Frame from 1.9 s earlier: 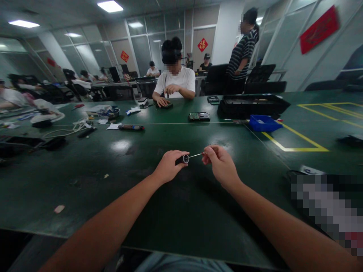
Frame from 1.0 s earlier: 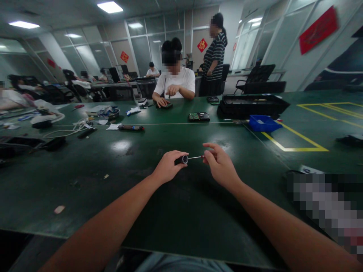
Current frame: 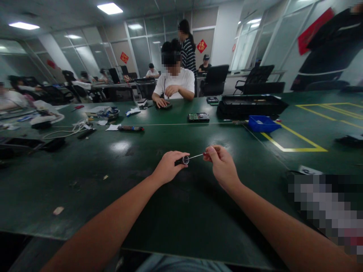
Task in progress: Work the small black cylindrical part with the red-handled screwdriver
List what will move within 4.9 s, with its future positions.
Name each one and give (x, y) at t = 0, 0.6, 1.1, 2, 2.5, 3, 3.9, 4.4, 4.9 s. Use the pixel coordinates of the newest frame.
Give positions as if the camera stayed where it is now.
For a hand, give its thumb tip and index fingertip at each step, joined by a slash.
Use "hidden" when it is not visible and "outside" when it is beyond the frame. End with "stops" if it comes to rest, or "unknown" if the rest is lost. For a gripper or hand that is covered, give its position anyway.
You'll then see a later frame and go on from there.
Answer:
right hand: (209, 147)/(206, 150) (200, 153)/(202, 157) (200, 153)/(202, 157) (207, 146)/(204, 149) (207, 146)/(204, 150) (203, 148)/(203, 155) (204, 150)/(202, 149) (208, 147)/(206, 151) (206, 148)/(204, 150)

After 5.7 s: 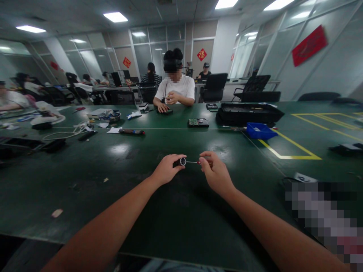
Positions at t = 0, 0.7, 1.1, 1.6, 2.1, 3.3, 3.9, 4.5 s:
small black cylindrical part with silver rim: (180, 162) (179, 160) (181, 163) (181, 162) (180, 162) (183, 166) (182, 164) (185, 174)
red-handled screwdriver: (199, 162) (199, 158) (201, 159) (200, 160) (200, 161) (202, 161) (283, 207) (250, 197)
left hand: (184, 166)/(187, 156) (183, 164)/(187, 155) (185, 168)/(188, 158) (185, 167)/(188, 157) (184, 167)/(188, 157) (184, 169)/(189, 161) (189, 166)/(187, 160) (190, 176)/(192, 173)
right hand: (201, 158)/(199, 158) (207, 151)/(204, 155) (207, 152)/(204, 155) (201, 154)/(202, 160) (203, 156)/(202, 156) (205, 154)/(204, 158) (257, 165)/(266, 180) (241, 160)/(243, 181)

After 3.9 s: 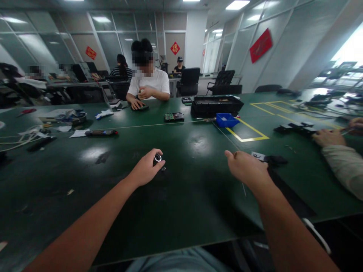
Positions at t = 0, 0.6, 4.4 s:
small black cylindrical part with silver rim: (157, 159) (161, 169) hidden
red-handled screwdriver: (242, 181) (215, 178) (180, 166)
left hand: (163, 161)/(162, 155) (166, 170)/(169, 166) unknown
right hand: (222, 150)/(230, 161) (207, 147)/(210, 165) (170, 150)/(174, 161)

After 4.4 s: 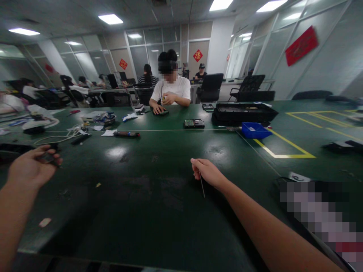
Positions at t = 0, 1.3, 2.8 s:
red-handled screwdriver: (200, 177) (191, 160) (191, 162)
right hand: (191, 159)/(194, 170) (194, 154)/(192, 157) (194, 157)/(192, 155)

